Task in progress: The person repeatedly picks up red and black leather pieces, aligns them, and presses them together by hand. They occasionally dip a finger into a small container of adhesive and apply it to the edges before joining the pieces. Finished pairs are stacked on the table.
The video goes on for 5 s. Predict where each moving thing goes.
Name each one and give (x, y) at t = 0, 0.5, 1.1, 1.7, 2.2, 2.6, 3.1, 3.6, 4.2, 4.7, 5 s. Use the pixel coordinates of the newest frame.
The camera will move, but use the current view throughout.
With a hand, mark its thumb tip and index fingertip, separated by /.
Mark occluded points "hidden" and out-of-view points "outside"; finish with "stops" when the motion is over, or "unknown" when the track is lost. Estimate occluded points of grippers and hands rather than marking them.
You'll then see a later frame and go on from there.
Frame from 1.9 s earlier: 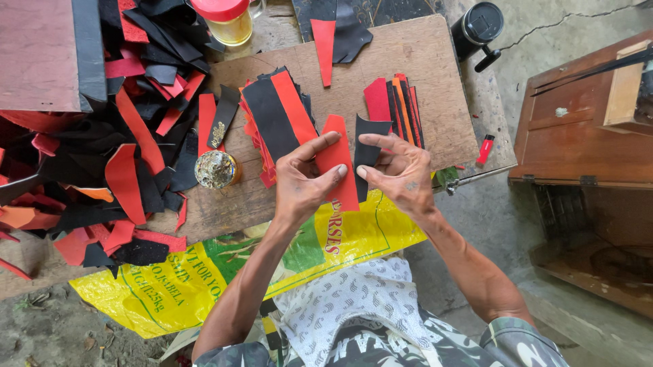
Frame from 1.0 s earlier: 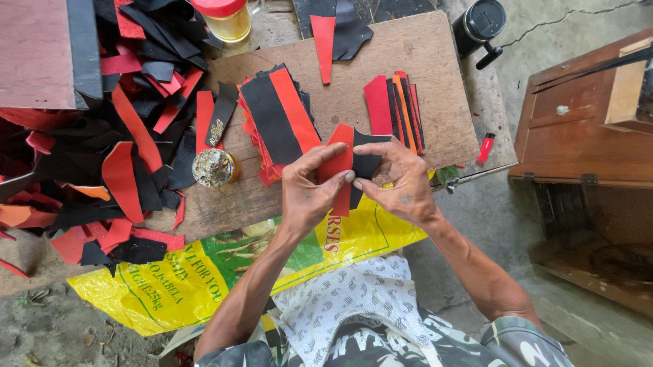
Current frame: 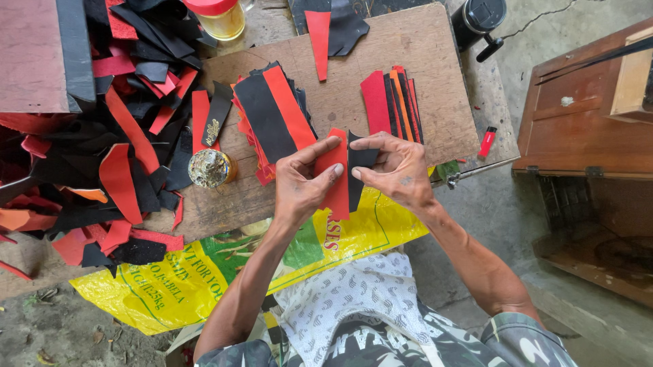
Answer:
bright red leather piece: (334, 172) (334, 172) (336, 175) (334, 178) (335, 177) (339, 183) (340, 185) (339, 188) (340, 188) stops
black leather piece with curved top: (359, 165) (359, 165) (359, 170) (358, 175) (357, 175) (363, 179) (364, 179) (362, 182) stops
left hand: (341, 168)/(336, 139) (342, 168)/(337, 140) (344, 164)/(338, 141) (340, 161)/(335, 139) (345, 163)/(337, 142) (350, 166)/(342, 145) (346, 160)/(341, 143) (345, 162)/(340, 148) (343, 159)/(341, 149) (347, 162)/(345, 154) (347, 164)/(344, 157)
right hand: (357, 170)/(354, 146) (355, 171)/(353, 145) (359, 166)/(358, 144) (360, 167)/(358, 145) (357, 167)/(358, 146) (362, 154)/(366, 132) (366, 152)/(375, 130) (362, 155)/(369, 133) (360, 156)/(369, 132) (362, 159)/(371, 132) (361, 164)/(362, 130)

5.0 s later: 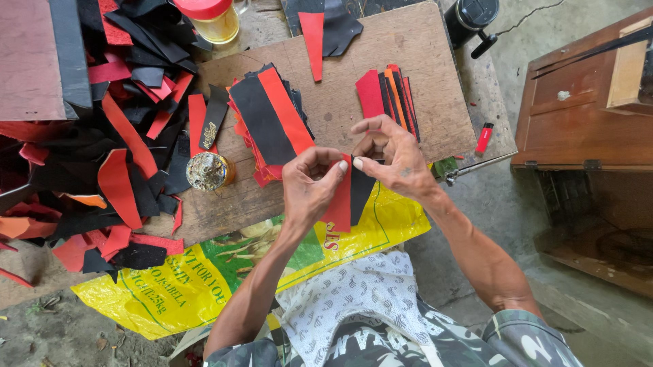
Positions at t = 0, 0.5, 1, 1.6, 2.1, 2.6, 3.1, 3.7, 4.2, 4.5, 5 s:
bright red leather piece: (340, 194) (342, 196) (345, 185) (325, 165) (323, 167) (312, 162) (317, 168) (299, 157) (279, 135) (266, 127) (261, 126)
black leather piece with curved top: (361, 187) (365, 189) (369, 172) (352, 147) (348, 148) (336, 136) (335, 136) (317, 127) (296, 106) (280, 105) (278, 104)
left hand: (344, 165)/(341, 159) (347, 164)/(336, 159) (345, 154)/(332, 140) (318, 151)/(306, 128) (320, 158)/(304, 129) (307, 152)/(292, 127) (321, 153)/(309, 135) (300, 144)/(286, 125) (275, 121)/(264, 94) (260, 109)/(235, 75) (284, 139)/(217, 108)
right hand: (358, 165)/(358, 131) (361, 168)/(363, 131) (364, 155)/(361, 151) (347, 139)/(337, 130) (331, 156)/(333, 124) (330, 158)/(323, 149) (329, 160)/(328, 156) (329, 173)/(336, 183) (347, 168)/(333, 168) (369, 156)/(372, 151) (314, 141)/(317, 115)

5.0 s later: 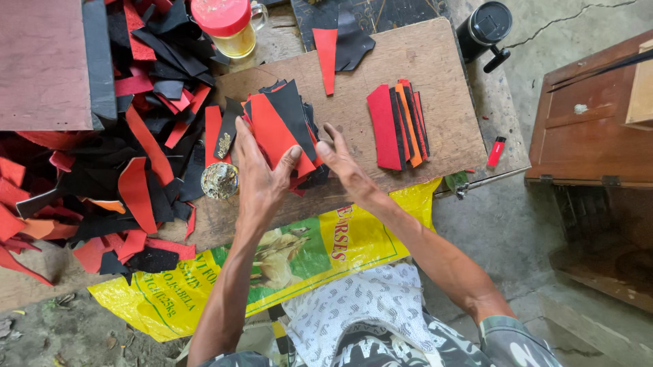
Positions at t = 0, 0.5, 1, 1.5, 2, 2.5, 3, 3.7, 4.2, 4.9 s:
bright red leather piece: (274, 133) (269, 116) (281, 127) stops
black leather piece with curved top: (292, 112) (288, 97) (299, 104) stops
crimson leather strip: (384, 126) (384, 126) (384, 126) (384, 126) (389, 115) (406, 108) (363, 179) (339, 158) (348, 156) (356, 157)
tapered black leather strip: hidden hidden hidden hidden (398, 118) (398, 107) (375, 179) (382, 197) (390, 156) (382, 151)
left hand: (297, 146)/(235, 114) (289, 128)/(236, 104) (299, 147)/(245, 122) (304, 152)/(261, 120) (402, 175)/(402, 140) (381, 131)/(386, 105) (353, 148)/(350, 125) (337, 159)/(343, 142) (353, 176)/(346, 138) (355, 188)/(356, 143)
right hand: (324, 148)/(329, 123) (301, 136)/(311, 107) (311, 150)/(316, 116) (396, 139)/(396, 117) (426, 141)/(423, 115) (416, 146)/(421, 125) (389, 185)/(384, 169) (402, 189)/(405, 184) (385, 175)/(390, 136) (379, 179)/(385, 126)

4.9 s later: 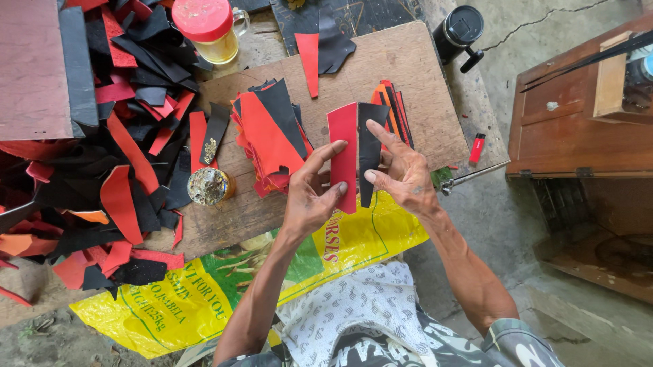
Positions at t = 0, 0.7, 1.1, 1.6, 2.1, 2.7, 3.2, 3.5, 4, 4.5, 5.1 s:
crimson leather strip: (344, 157) (343, 156) (340, 150) (340, 148) (338, 141) (334, 132) (334, 134) (335, 132) (337, 138) (336, 141) (344, 144)
tapered black leather strip: (369, 150) (368, 149) (370, 144) (371, 142) (368, 142) (376, 125) (373, 127) (372, 127) (367, 131) (367, 134) (374, 140)
left hand: (345, 187)/(343, 142) (347, 190)/(342, 139) (353, 192)/(337, 133) (356, 192)/(336, 132) (354, 183)/(334, 128) (357, 183)/(339, 127) (355, 185)/(339, 128) (351, 183)/(341, 130) (349, 182)/(342, 133) (349, 176)/(341, 138) (359, 183)/(349, 140)
right hand: (368, 177)/(371, 124) (365, 177)/(368, 124) (365, 176)/(371, 119) (366, 175)/(373, 118) (368, 185)/(365, 145) (371, 181)/(372, 129) (369, 184)/(368, 131) (369, 183)/(365, 132) (366, 189)/(363, 140) (365, 185)/(364, 143) (368, 169)/(367, 148)

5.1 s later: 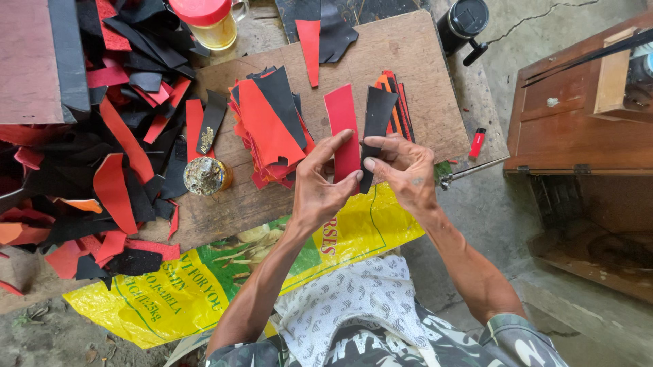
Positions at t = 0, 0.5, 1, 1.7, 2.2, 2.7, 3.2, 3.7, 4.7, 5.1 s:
crimson leather strip: (344, 136) (340, 143) (341, 147) (343, 154) (343, 154) (344, 159) (343, 162) (346, 167) (350, 172) (347, 174)
tapered black leather strip: (374, 133) (369, 137) (367, 141) (369, 150) (367, 151) (370, 156) (366, 158) (369, 162) (371, 169) (370, 171)
left hand: (359, 176)/(349, 132) (349, 165)/(345, 134) (352, 170)/(346, 138) (351, 167)/(350, 143) (351, 168)/(349, 143) (355, 172)/(349, 141) (350, 166)/(346, 141) (353, 163)/(347, 138) stops

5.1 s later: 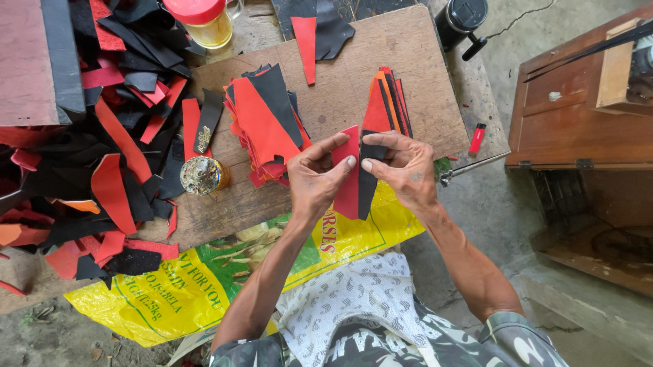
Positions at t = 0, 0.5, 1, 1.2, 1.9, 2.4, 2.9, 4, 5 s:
crimson leather strip: (347, 173) (347, 177) (344, 178) (343, 178) (341, 182) (346, 185) (352, 185) (350, 185) (349, 181)
tapered black leather strip: (369, 170) (368, 174) (367, 177) (365, 177) (364, 180) (367, 183) (372, 185) (370, 184) (369, 180)
right hand: (366, 165)/(366, 140) (364, 166)/(364, 145) (366, 160)/(364, 144) (364, 161)/(364, 143) (362, 163)/(363, 147) (365, 166)/(364, 150) (368, 149)/(378, 138) (366, 154)/(375, 143) (365, 152)/(364, 153)

